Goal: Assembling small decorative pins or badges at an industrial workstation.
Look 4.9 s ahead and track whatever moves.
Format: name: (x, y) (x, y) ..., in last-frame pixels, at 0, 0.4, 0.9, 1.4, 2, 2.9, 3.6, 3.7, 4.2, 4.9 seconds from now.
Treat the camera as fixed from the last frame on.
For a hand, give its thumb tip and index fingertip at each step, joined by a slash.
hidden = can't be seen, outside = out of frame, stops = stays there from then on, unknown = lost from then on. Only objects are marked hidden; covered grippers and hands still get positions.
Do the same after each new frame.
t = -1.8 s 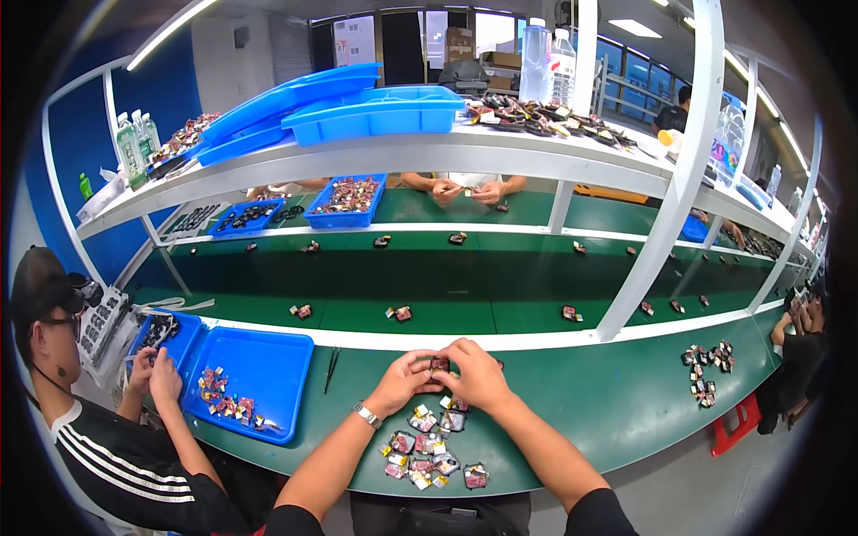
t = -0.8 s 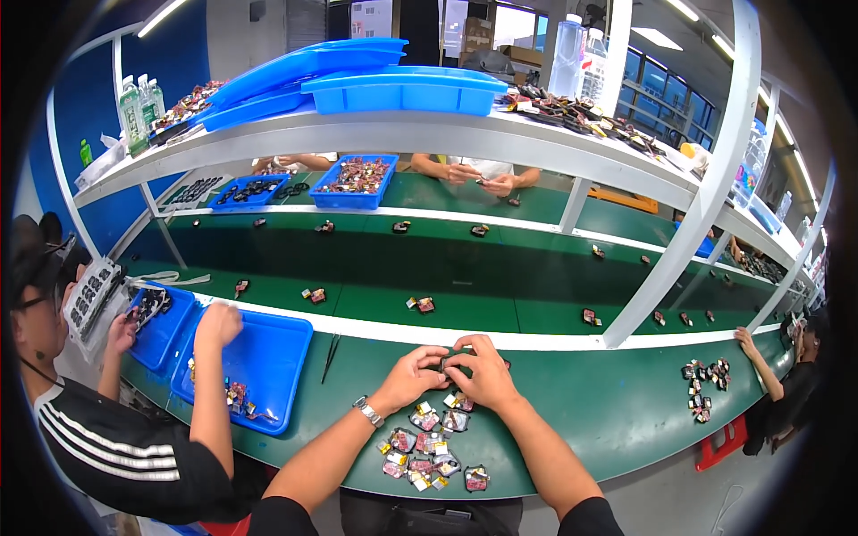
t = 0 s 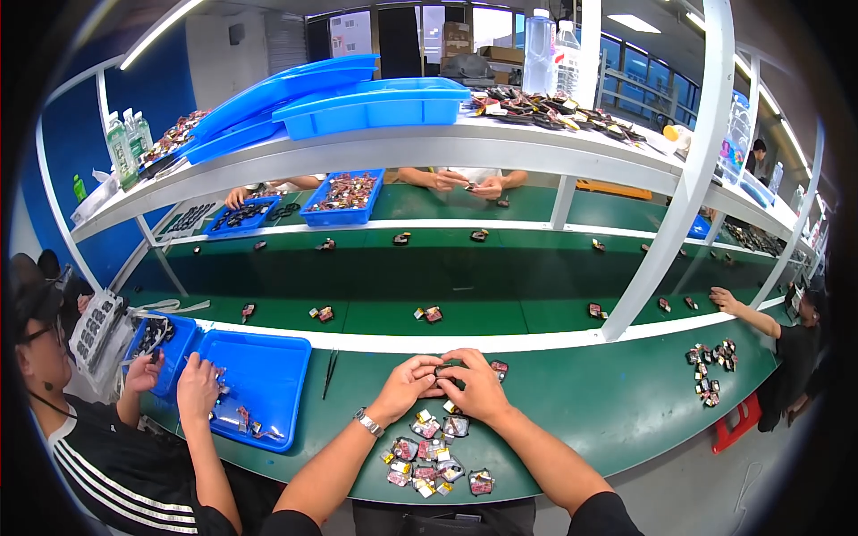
small black casing with red circuit board: (440, 373) (436, 374) (451, 370) (431, 373) (442, 374) (456, 375) (456, 380) (464, 375) (492, 349) (596, 323)
small black casing with red circuit board: (430, 314) (430, 314) (430, 314) (430, 314) (430, 314) (430, 314) (430, 314) (430, 314) (430, 314) (522, 316)
right hand: (445, 382)/(444, 376) (445, 382)/(441, 373) (445, 378)/(440, 368) (444, 375)/(444, 366) (442, 375)/(444, 366) (445, 374)/(446, 367) (442, 375)/(443, 366) (446, 372)/(447, 362) (473, 339)/(475, 333) (497, 318)/(516, 305)

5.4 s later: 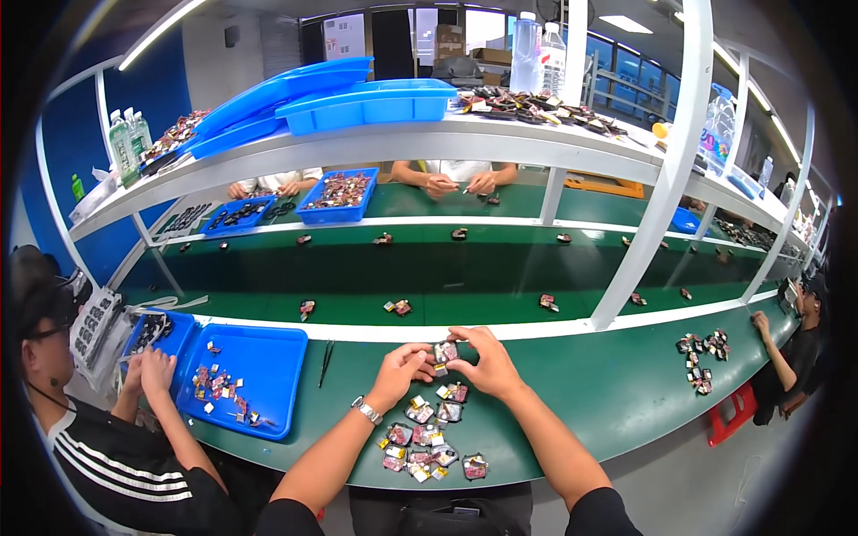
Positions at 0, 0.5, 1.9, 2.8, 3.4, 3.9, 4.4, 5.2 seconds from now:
small black casing with red circuit board: (445, 354) (473, 338) (475, 348) (439, 343) stops
left hand: (423, 355)/(432, 351) (414, 529)/(406, 526) outside (420, 335)/(425, 335) (428, 351)/(435, 339) (432, 360)/(438, 343) (431, 356)/(438, 344) (426, 353)/(432, 344)
right hand: (453, 364)/(456, 328) (465, 359)/(471, 332) (461, 357)/(469, 335) (448, 359)/(447, 326) (445, 361)/(444, 349) (444, 362)/(442, 357) (440, 362)/(441, 357) (436, 362)/(433, 354)

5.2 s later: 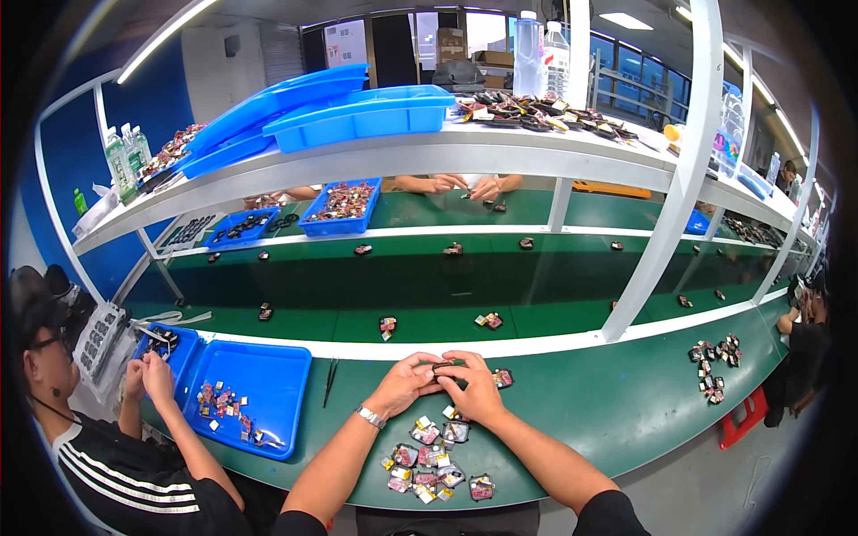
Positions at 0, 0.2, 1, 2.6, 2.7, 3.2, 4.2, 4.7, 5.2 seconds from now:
small black casing with red circuit board: (441, 371) (442, 371) (439, 369) hidden (601, 319) stops
small black casing with red circuit board: (491, 320) (491, 320) (491, 320) (491, 320) (541, 319) (447, 378) stops
right hand: (442, 380)/(439, 371) (443, 380)/(439, 371) (445, 374)/(445, 365) (557, 309)/(566, 304) (524, 321)/(539, 308) (464, 380)/(455, 340) (448, 382)/(447, 377) (445, 380)/(443, 373) (442, 379)/(440, 370)

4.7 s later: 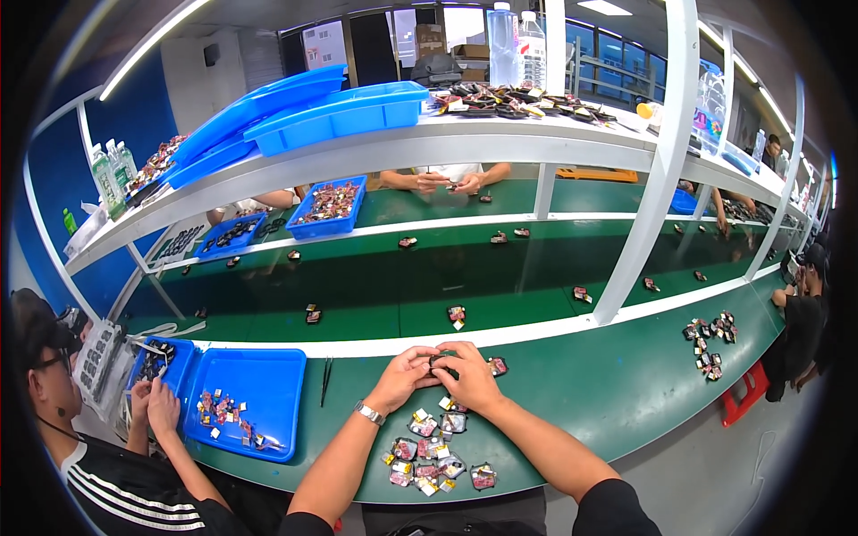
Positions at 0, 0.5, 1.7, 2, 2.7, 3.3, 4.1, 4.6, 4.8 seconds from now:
small black casing with red circuit board: (437, 364) (437, 363) (434, 365) (438, 366) (491, 319) (562, 299) stops
small black casing with red circuit board: (457, 318) (457, 318) (457, 318) (457, 318) (497, 310) (513, 307) (423, 372) (429, 369) (436, 367)
right hand: (440, 372)/(437, 365) (437, 371)/(434, 363) (439, 366)/(439, 357) (440, 360)/(441, 351) (493, 310)/(494, 306) (500, 315)/(519, 296) (450, 370)/(446, 361) (452, 376)/(446, 373) (449, 377)/(447, 371)

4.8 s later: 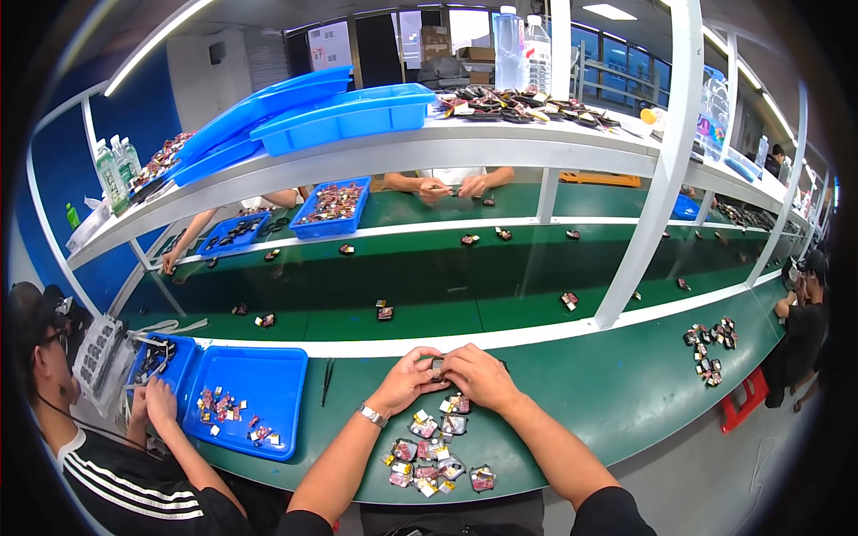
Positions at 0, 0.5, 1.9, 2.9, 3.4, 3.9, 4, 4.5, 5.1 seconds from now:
small black casing with red circuit board: (438, 367) (440, 366) (437, 361) (442, 357) (440, 362) (437, 363) (437, 363) (442, 368) (461, 344)
right hand: (450, 378)/(447, 373) (446, 376)/(446, 372) (435, 376)/(431, 367) (436, 376)/(431, 365) (441, 369)/(444, 359) (441, 369)/(441, 360) (441, 369)/(441, 360) (443, 367)/(445, 355) (474, 333)/(475, 327)

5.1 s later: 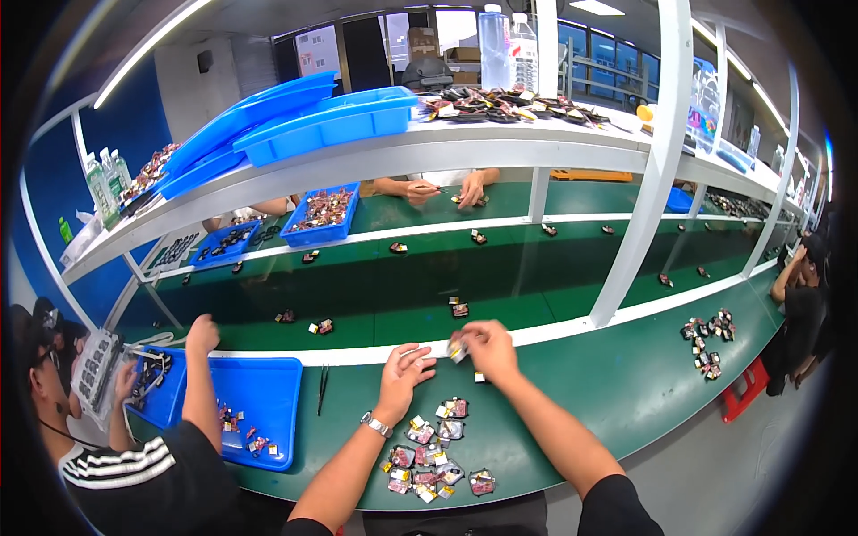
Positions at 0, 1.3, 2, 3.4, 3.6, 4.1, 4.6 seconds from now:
small black casing with red circuit board: (459, 347) (572, 302) stops
small black casing with red circuit board: (460, 308) (439, 379) (439, 375) (439, 375) (439, 374) (432, 376) (439, 370)
left hand: (423, 361)/(424, 348) (431, 371)/(442, 361) (435, 384)/(443, 365) (430, 376)/(438, 364) stops
right hand: (472, 335)/(472, 330) (452, 388)/(436, 369) (444, 383)/(444, 376) (439, 384)/(438, 378) (439, 385)/(438, 377) (437, 384)/(432, 374) (439, 379)/(438, 370)

